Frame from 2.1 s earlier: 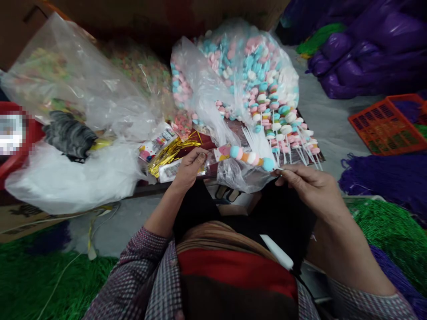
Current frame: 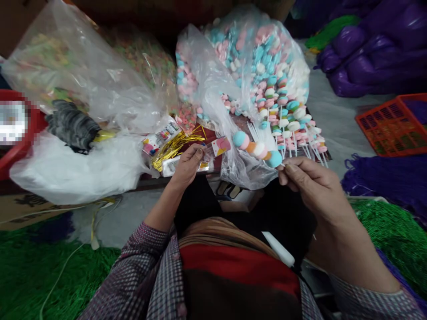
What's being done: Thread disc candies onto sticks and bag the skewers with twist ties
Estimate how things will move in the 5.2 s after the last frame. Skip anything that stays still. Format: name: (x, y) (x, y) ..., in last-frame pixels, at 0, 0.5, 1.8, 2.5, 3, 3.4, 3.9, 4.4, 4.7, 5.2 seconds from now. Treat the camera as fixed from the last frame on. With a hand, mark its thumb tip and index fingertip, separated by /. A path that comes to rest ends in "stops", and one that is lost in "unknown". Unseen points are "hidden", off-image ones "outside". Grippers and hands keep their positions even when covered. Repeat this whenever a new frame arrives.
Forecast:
candy skewer with blue ends: (258, 149) (257, 156) (246, 168) (248, 152) (236, 144) (224, 140) (223, 147) (219, 146) (223, 151) (228, 153)
clear printed candy sleeve: (213, 150) (218, 156) (232, 167) (233, 139) (222, 123) (208, 124) (208, 127) (208, 133) (212, 139) (218, 138)
left hand: (203, 150)/(203, 153) (208, 153)/(211, 156) (221, 161)/(220, 163) (192, 126)/(217, 126) (238, 128)/(232, 132) (228, 134)/(229, 137) (216, 119)/(223, 134) (203, 116)/(214, 122) (204, 121)/(216, 129) (216, 127)/(227, 132)
right hand: (284, 165)/(279, 173) (294, 168)/(288, 169) (270, 173)/(272, 177) (263, 168)/(262, 177) (252, 162)/(246, 169) (248, 161)/(240, 167) (239, 167)/(236, 170) (239, 170)/(234, 171) (235, 164)/(237, 176) (236, 160)/(233, 172)

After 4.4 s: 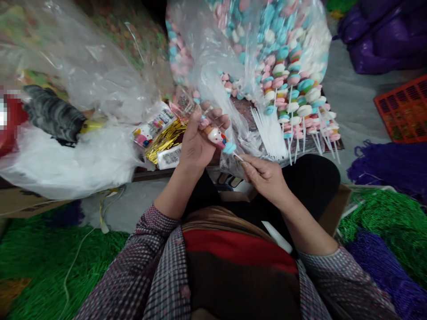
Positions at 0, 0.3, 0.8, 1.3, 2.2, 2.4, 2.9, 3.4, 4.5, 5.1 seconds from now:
candy skewer with blue ends: (217, 136) (221, 142) (227, 144) (230, 136) (216, 138) (218, 136) (212, 132) (200, 120) (215, 115) (216, 125)
clear printed candy sleeve: (204, 122) (208, 129) (215, 127) (221, 123) (205, 127) (206, 125) (207, 127) (201, 121) (215, 115) (215, 122)
left hand: (197, 101)/(210, 108) (198, 107)/(213, 116) (213, 114)/(226, 119) (237, 132)/(236, 130) (184, 103)/(208, 112) (189, 99)/(212, 113) (201, 102)/(214, 121) (213, 108)/(221, 130) (214, 120)/(227, 123) (235, 138)/(242, 145)
right hand: (238, 162)/(234, 164) (234, 156)/(236, 169) (235, 152)/(232, 165) (237, 154)/(234, 164) (243, 158)/(242, 172) (241, 162)/(243, 164) (236, 163)/(237, 165) (228, 155)/(230, 161) (235, 153)/(237, 162) (225, 160)/(228, 166)

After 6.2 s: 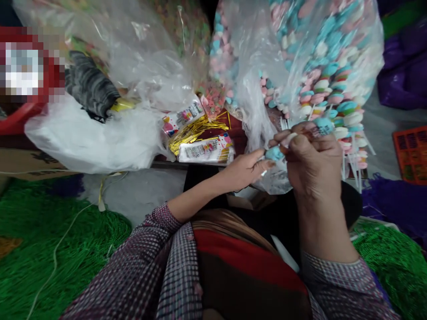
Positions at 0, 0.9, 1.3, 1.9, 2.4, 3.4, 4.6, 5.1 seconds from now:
candy skewer with blue ends: (298, 140) (194, 104) (195, 103) (218, 105) (222, 105) (224, 109) (239, 110) (246, 111)
clear printed candy sleeve: (300, 139) (194, 102) (195, 102) (218, 103) (222, 103) (224, 107) (240, 108) (247, 109)
gold twist tie: hidden (221, 121) (228, 118) (226, 122) (225, 128) (221, 131) (230, 133) (229, 132)
left hand: (280, 161)/(268, 171) (198, 116)/(201, 130) (199, 116)/(202, 130) (223, 124)/(217, 136) (214, 115)/(220, 136) (215, 121)/(216, 142) (228, 120)/(227, 144) unknown
right hand: (290, 138)/(290, 137) (223, 123)/(223, 128) (226, 114)/(232, 125) (225, 122)/(229, 131) (228, 121)/(229, 134) (221, 131)/(223, 138) (230, 132)/(231, 140) (231, 134)/(230, 136)

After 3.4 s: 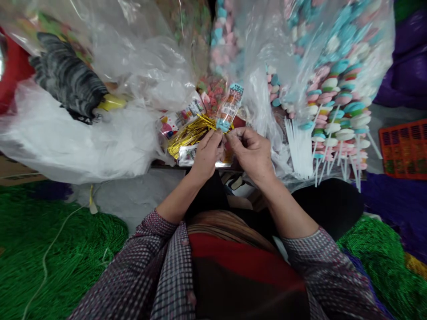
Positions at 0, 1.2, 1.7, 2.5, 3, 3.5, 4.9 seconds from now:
candy skewer with blue ends: (230, 108) (247, 110) (254, 111) (267, 113) (256, 178) (232, 180) (396, 255)
clear printed candy sleeve: (230, 107) (248, 108) (255, 110) (268, 112) (256, 178) (231, 183) (395, 257)
gold twist tie: (225, 133) (236, 135) (235, 134) (243, 138) (250, 140) (242, 146) hidden
left hand: (220, 122)/(220, 144) (234, 122)/(232, 147) unknown
right hand: (226, 133)/(228, 140) (236, 134)/(236, 142) (237, 136)/(235, 138) (245, 137)/(252, 147) (244, 145)/(255, 155) (246, 151)/(247, 160) (407, 223)/(413, 244)

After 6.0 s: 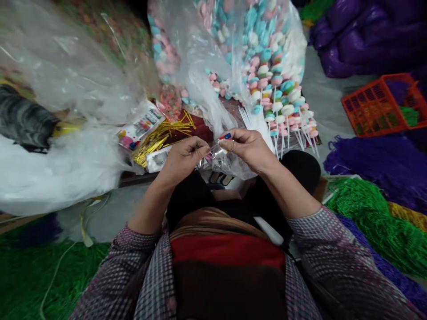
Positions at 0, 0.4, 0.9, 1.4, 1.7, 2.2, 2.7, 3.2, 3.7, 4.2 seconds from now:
clear printed candy sleeve: (213, 151) (209, 152) (214, 145) (197, 137) (187, 131) (180, 130) (185, 142) (187, 149) (199, 154) (212, 152)
candy skewer with blue tip and pink base: hidden hidden (271, 64) (265, 66) (263, 68) (262, 68) (235, 138) (232, 150) (242, 154) (213, 125)
left hand: (211, 147)/(205, 153) (210, 151)/(205, 157) (212, 143)/(208, 149) (187, 124)/(184, 141) (178, 126)/(181, 135) (175, 128)/(178, 135) (178, 129)/(176, 145) (175, 145)/(179, 148) (192, 139)/(185, 147) (202, 149)/(203, 149)
right hand: (215, 141)/(221, 144) (215, 132)/(223, 148) (221, 127)/(238, 149) (260, 94)/(262, 99) (264, 93)/(263, 97) (269, 103)/(268, 117) (260, 149)/(258, 155) (261, 153)/(260, 158) (274, 155)/(275, 159) (243, 144)/(241, 147)

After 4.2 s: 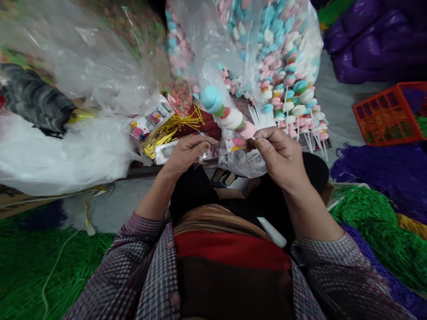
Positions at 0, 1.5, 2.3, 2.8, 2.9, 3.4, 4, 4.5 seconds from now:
clear printed candy sleeve: (222, 147) (211, 150) (226, 136) (219, 121) (217, 120) (221, 110) (214, 119) (238, 99)
candy skewer with blue tip and pink base: (229, 115) (252, 152) (239, 141) (238, 139) (236, 136) (242, 124) (223, 124) (246, 103)
left hand: (212, 143)/(212, 143) (200, 140)/(202, 142) (183, 128)/(221, 119) (237, 126)/(229, 134) (235, 123)/(227, 130) (221, 127)/(230, 128) (225, 115)/(236, 119) (241, 134)/(236, 139)
right hand: (255, 138)/(251, 143) (286, 154)/(281, 159) (258, 158)/(258, 159) (252, 156)/(250, 159) (252, 155)/(247, 154) (251, 158)/(244, 165) (237, 160)/(232, 162) (245, 150)/(241, 153)

